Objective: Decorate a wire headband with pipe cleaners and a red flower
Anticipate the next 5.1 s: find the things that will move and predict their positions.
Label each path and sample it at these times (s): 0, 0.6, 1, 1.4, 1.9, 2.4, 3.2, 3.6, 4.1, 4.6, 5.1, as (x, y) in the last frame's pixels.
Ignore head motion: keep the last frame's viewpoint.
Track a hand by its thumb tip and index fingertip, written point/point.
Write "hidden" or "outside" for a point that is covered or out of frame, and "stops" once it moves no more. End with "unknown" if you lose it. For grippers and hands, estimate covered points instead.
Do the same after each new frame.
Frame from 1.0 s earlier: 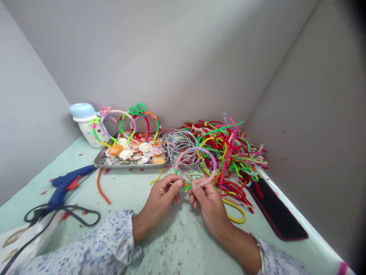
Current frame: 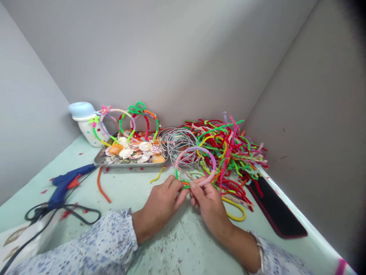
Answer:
purple, pink and green wrapped headband: (196, 148) (197, 155) (196, 155) (195, 149) (192, 145) (184, 143) (174, 147) (176, 149) (174, 153) (182, 146) (182, 152)
left hand: (186, 191)/(183, 194) (183, 186)/(185, 198) (184, 190)/(185, 195) (182, 190)/(181, 197) (180, 176)/(183, 183) (177, 180)/(180, 182) (184, 192)/(190, 185) (181, 193)/(189, 190) (179, 185)/(183, 181) (163, 166)/(174, 167) (163, 166)/(172, 168)
right hand: (192, 183)/(191, 190) (194, 181)/(192, 188) (192, 182)/(191, 188) (191, 183)/(190, 189) (193, 181)/(193, 182) (185, 185)/(185, 194) (182, 194)/(182, 199) (181, 202)/(181, 207) (183, 196)/(181, 202) (184, 194)/(184, 202) (193, 179)/(188, 180)

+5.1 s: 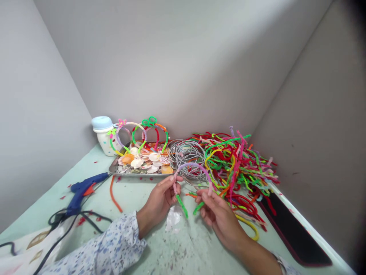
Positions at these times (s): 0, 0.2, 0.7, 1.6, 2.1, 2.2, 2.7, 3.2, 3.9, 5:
purple, pink and green wrapped headband: (193, 164) (192, 165) (192, 168) (193, 170) (192, 170) (191, 172) (189, 178) (192, 171) (193, 170) (191, 176)
left hand: (175, 177)/(183, 180) (174, 176)/(183, 181) (175, 177)/(182, 182) (177, 181)/(179, 187) (175, 176)/(179, 183) (175, 176)/(180, 184) (177, 178)/(180, 187) (176, 179)/(180, 184) stops
right hand: (204, 192)/(198, 193) (206, 189)/(201, 190) (204, 191)/(199, 192) (211, 188)/(204, 190) (211, 189)/(205, 191) (210, 190)/(204, 193) (206, 191)/(201, 199) (212, 188)/(206, 191) (213, 188)/(207, 191) (210, 188)/(205, 196)

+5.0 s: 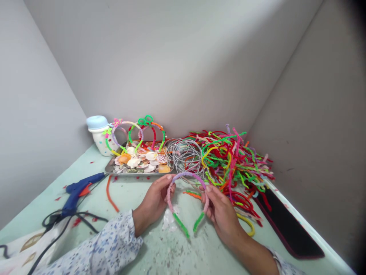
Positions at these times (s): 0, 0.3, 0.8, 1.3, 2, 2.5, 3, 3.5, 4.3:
purple, pink and green wrapped headband: (188, 174) (188, 175) (189, 172) (185, 167) (188, 164) (189, 173) (184, 205) stops
hot pink pipe cleaner: (233, 167) (233, 167) (233, 167) (233, 167) (233, 167) (233, 167) (233, 167) (233, 167) (232, 175)
right hand: (206, 186)/(202, 194) (206, 187)/(202, 195) (206, 186)/(201, 190) (198, 200)/(191, 205) (195, 212)/(199, 226) (206, 187)/(207, 201) (206, 224)/(219, 242) (234, 202)/(225, 205) (237, 156)/(234, 153)

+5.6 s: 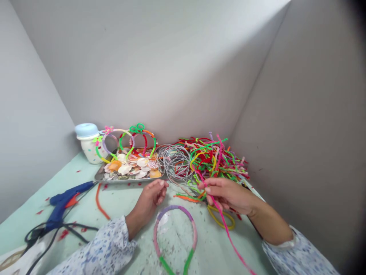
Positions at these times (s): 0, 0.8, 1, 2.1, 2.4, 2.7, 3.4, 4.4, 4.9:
hot pink pipe cleaner: (223, 220) (198, 222) (197, 223) (207, 211) (211, 196) (211, 181) (209, 184) stops
red pipe cleaner: hidden hidden hidden hidden hidden hidden hidden (209, 141) (227, 110)
left hand: (165, 182)/(168, 187) (172, 187)/(173, 188) (175, 190)/(175, 191) (171, 184)/(172, 186) stops
right hand: (205, 190)/(200, 190) (180, 191)/(180, 197) (181, 189)/(183, 197) (192, 175)/(191, 181) (204, 166)/(201, 166) (209, 156)/(206, 153) (208, 152)/(207, 154) (202, 138)/(201, 136) (220, 109)/(219, 112)

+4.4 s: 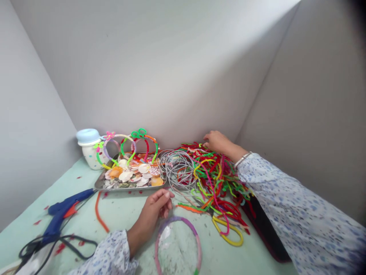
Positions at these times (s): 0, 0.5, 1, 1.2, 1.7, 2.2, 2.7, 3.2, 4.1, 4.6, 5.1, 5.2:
red pipe cleaner: (213, 147) (232, 115) (245, 122) (242, 109) (209, 197) (202, 188) (202, 190) (201, 207) (219, 209) (217, 217) (215, 216) (214, 217)
left hand: (170, 193)/(173, 198) (171, 194)/(174, 197) (171, 194)/(173, 198) (171, 195)/(174, 198) (170, 195)/(179, 203) (168, 194)/(172, 200) (169, 195)/(173, 202) (168, 192)/(174, 199) (171, 198)/(174, 205) (176, 203)/(182, 208) (169, 195)/(174, 190) (169, 193)/(172, 187)
right hand: (206, 144)/(205, 142) (225, 114)/(224, 117) (229, 107)/(235, 115) (224, 107)/(227, 113) (183, 188)/(191, 194) (204, 163)/(207, 168) (200, 172)/(200, 176) (186, 187)/(190, 195) (189, 190)/(193, 198) (186, 197)/(196, 208) (191, 197)/(193, 205) (188, 197)/(189, 205)

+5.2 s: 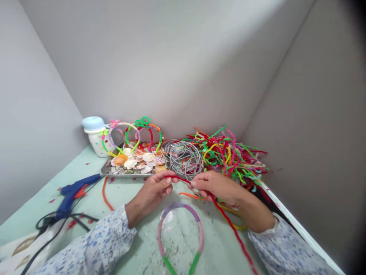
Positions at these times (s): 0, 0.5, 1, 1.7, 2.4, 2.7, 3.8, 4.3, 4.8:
red pipe cleaner: (217, 204) (211, 206) (204, 200) (190, 202) (201, 201) (192, 206) (168, 181) (166, 186) (167, 180)
left hand: (172, 179)/(175, 174) (171, 166)/(174, 159) (162, 146)/(163, 142) (158, 146)/(157, 147) (160, 145)/(164, 144) (157, 149)/(157, 147) (134, 144)/(133, 140) (132, 142)/(132, 139) (128, 140)/(128, 137)
right hand: (191, 184)/(192, 192) (189, 175)/(188, 184) (185, 180)/(183, 189) (179, 191)/(183, 204) (184, 181)/(184, 198) (177, 193)/(181, 207) (184, 205)/(191, 219) (187, 194)/(187, 212) (185, 214)/(189, 231)

